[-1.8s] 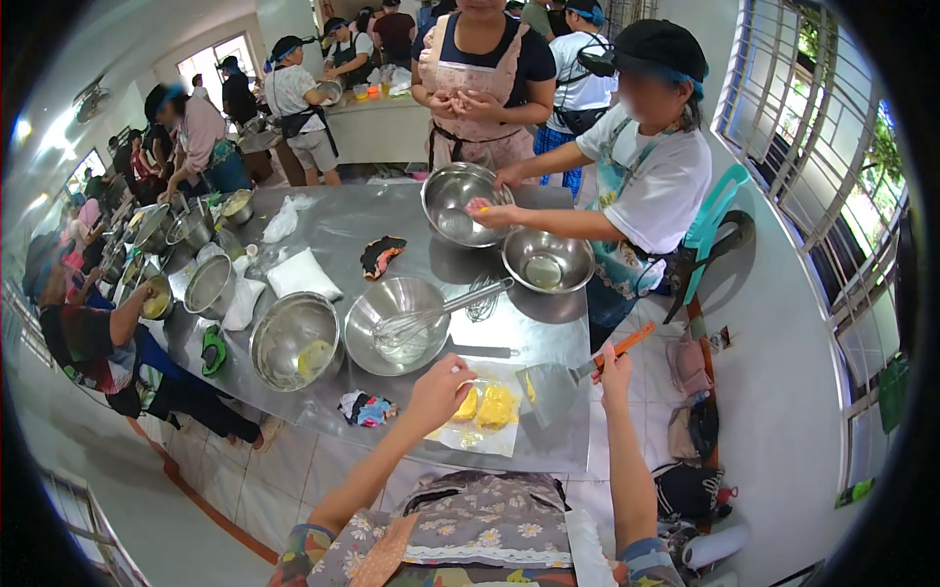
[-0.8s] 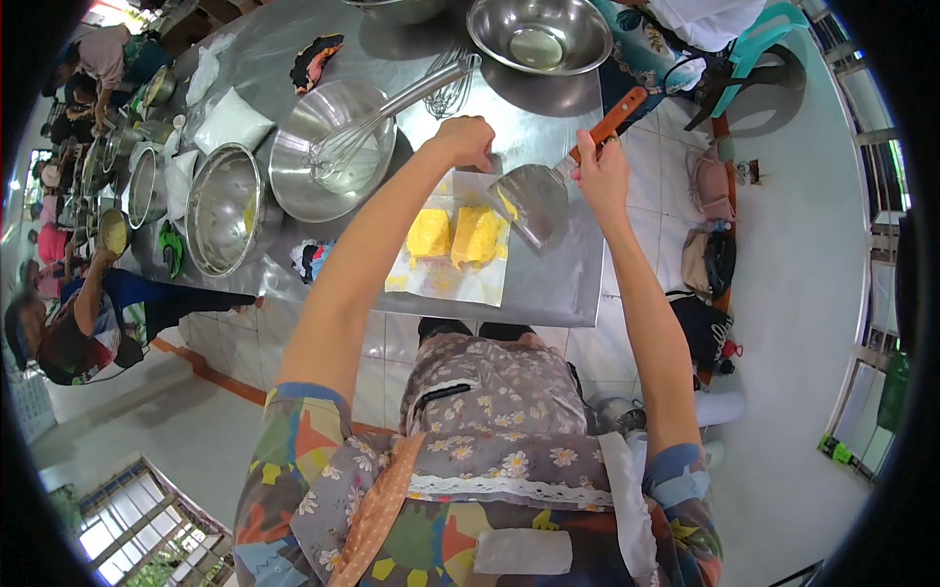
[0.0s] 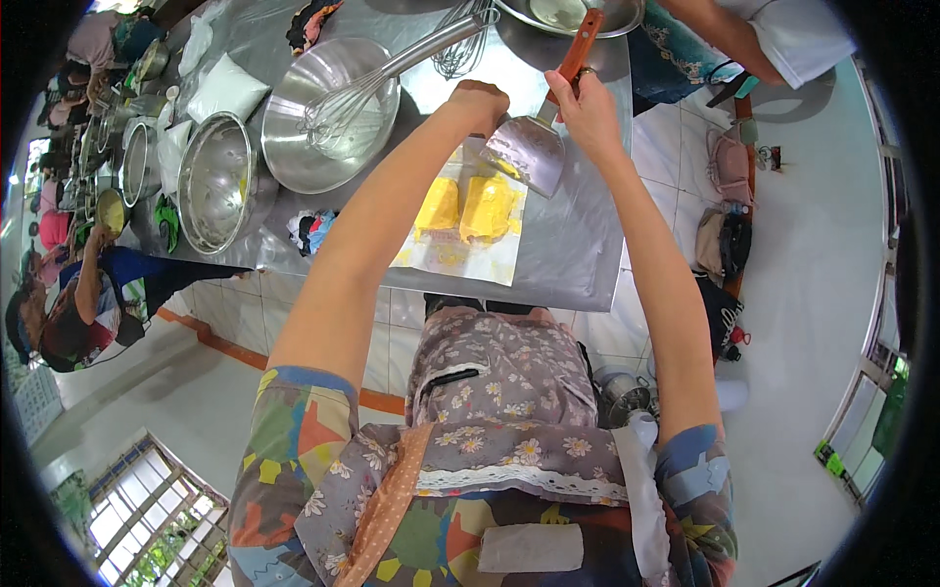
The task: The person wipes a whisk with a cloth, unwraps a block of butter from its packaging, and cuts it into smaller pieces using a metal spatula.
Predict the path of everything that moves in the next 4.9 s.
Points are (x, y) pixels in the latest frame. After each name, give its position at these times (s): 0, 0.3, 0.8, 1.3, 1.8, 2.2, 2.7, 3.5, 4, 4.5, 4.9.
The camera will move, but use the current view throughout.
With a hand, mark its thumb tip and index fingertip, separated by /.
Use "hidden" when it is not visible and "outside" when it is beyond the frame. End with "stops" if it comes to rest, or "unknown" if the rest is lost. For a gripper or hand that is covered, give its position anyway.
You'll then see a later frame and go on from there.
metal spatula with wooden handle: (546, 114) (547, 114) (534, 114) (529, 115) (533, 124) (539, 127) (538, 133) (535, 148) (524, 186) (535, 187) (562, 187)
larger piece of butter: (488, 208) (488, 208) (488, 208) (488, 208) (488, 208) (488, 208) (488, 208) (489, 213) (477, 246) (482, 243) (501, 227)
butter wrapper: (463, 217) (461, 217) (461, 216) (462, 215) (460, 215) (462, 214) (461, 214) (462, 212) (463, 207) (467, 204) (469, 194)
right hand: (551, 74)/(563, 82) (549, 72)/(559, 81) (530, 71)/(543, 78) (520, 74)/(535, 79) (530, 81)/(544, 92) (536, 83)/(548, 95) (537, 90)/(550, 104) (534, 105)/(549, 121) (520, 143)/(535, 160) (539, 143)/(548, 161) (579, 142)/(583, 160)

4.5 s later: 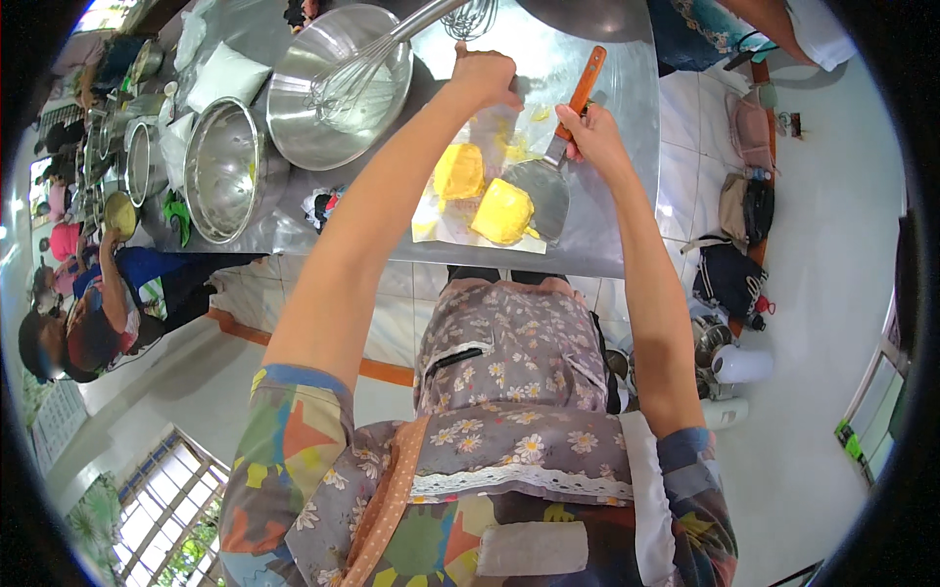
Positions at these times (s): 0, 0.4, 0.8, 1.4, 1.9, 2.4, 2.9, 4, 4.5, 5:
metal spatula with wooden handle: (555, 153) (583, 152) (616, 147) (634, 89) (348, 15) (243, 138) (264, 63) (266, 81) (284, 36) (297, 47)
larger piece of butter: (502, 213) (521, 196) (541, 166) (550, 94) (370, 74) (350, 115) (363, 104) stops
left hand: (512, 107)/(496, 89) (505, 82)/(497, 74) (434, 163)/(429, 155) (337, 241)/(326, 231) (294, 263)/(284, 247) (287, 278)/(281, 263) (283, 276)/(280, 259) (284, 83)/(262, 35) (108, 166)/(96, 167) (94, 184)/(86, 185)
right hand: (556, 107)/(567, 126) (598, 106)/(603, 124) (648, 110)/(643, 127) (687, 51)/(672, 70) outside (237, 145)/(225, 130) (247, 35)/(269, 19) (261, 73)/(252, 61) (287, 17)/outside (303, 22)/outside

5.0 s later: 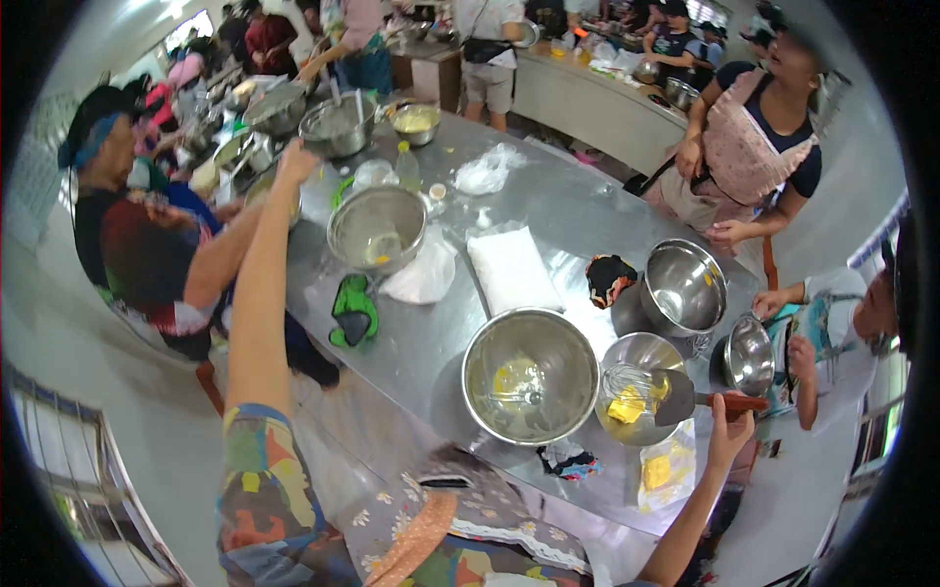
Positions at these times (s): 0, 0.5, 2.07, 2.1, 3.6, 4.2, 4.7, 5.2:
metal spatula with wooden handle: (702, 399) (710, 404) (705, 417) (706, 421) (688, 466) (683, 470) (684, 485) (685, 537)
white rubber spatula: (360, 110) (360, 110) (341, 87) (339, 86) (327, 118) stops
left hand: (337, 159)/(323, 142) (332, 118)/(326, 115) (352, 89)/(342, 79) (349, 88)/(340, 79) (304, 134)/(304, 126) (305, 131)/(303, 124) (301, 132)/(302, 124) (294, 133)/(303, 125)
right hand: (726, 405)/(734, 400) (736, 410)/(741, 411) (724, 450)/(726, 455) (724, 450)/(726, 455) (707, 514)/(702, 500) (692, 523)/(693, 510) (694, 541)/(691, 519) outside/(680, 571)

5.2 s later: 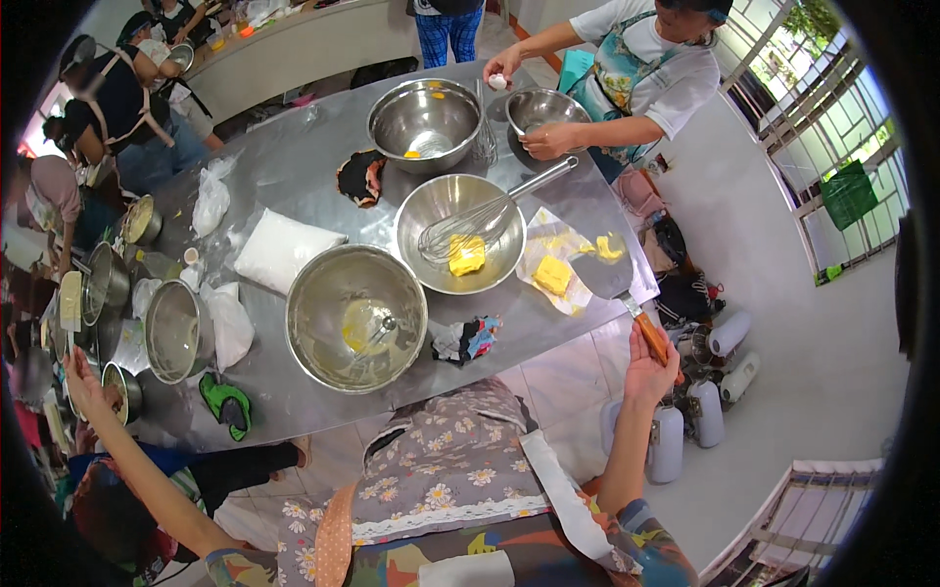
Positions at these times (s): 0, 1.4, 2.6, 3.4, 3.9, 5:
metal spatula with wooden handle: (626, 299) (549, 249) (561, 284) (495, 276) (547, 241) (554, 231)
white rubber spatula: (70, 332) (91, 375) hidden (174, 369) stops
left hand: (70, 362)/(69, 348) (93, 395)/(85, 395) (166, 359)/(149, 359) (454, 354)/(464, 335) (481, 297)/(456, 256) (508, 279)/(486, 237)
right hand: (673, 342)/(657, 325) (622, 292)/(596, 277) (636, 329)/(608, 312) (570, 335)/(545, 306) (605, 269)/(594, 259) (619, 220)/(604, 225)

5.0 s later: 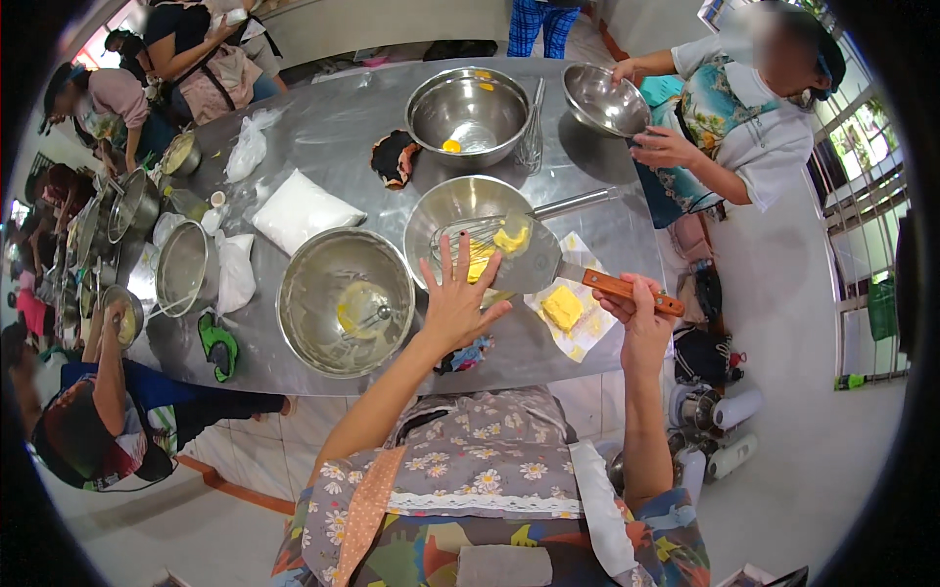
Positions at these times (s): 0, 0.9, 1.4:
metal spatula with wooden handle: (567, 271) (592, 283) (583, 284)
left hand: (509, 306)/(499, 256) (468, 279)/(492, 258) (465, 280)/(490, 249)
right hand: (642, 280)/(626, 279) (657, 295)/(643, 293) (642, 293)/(629, 291)

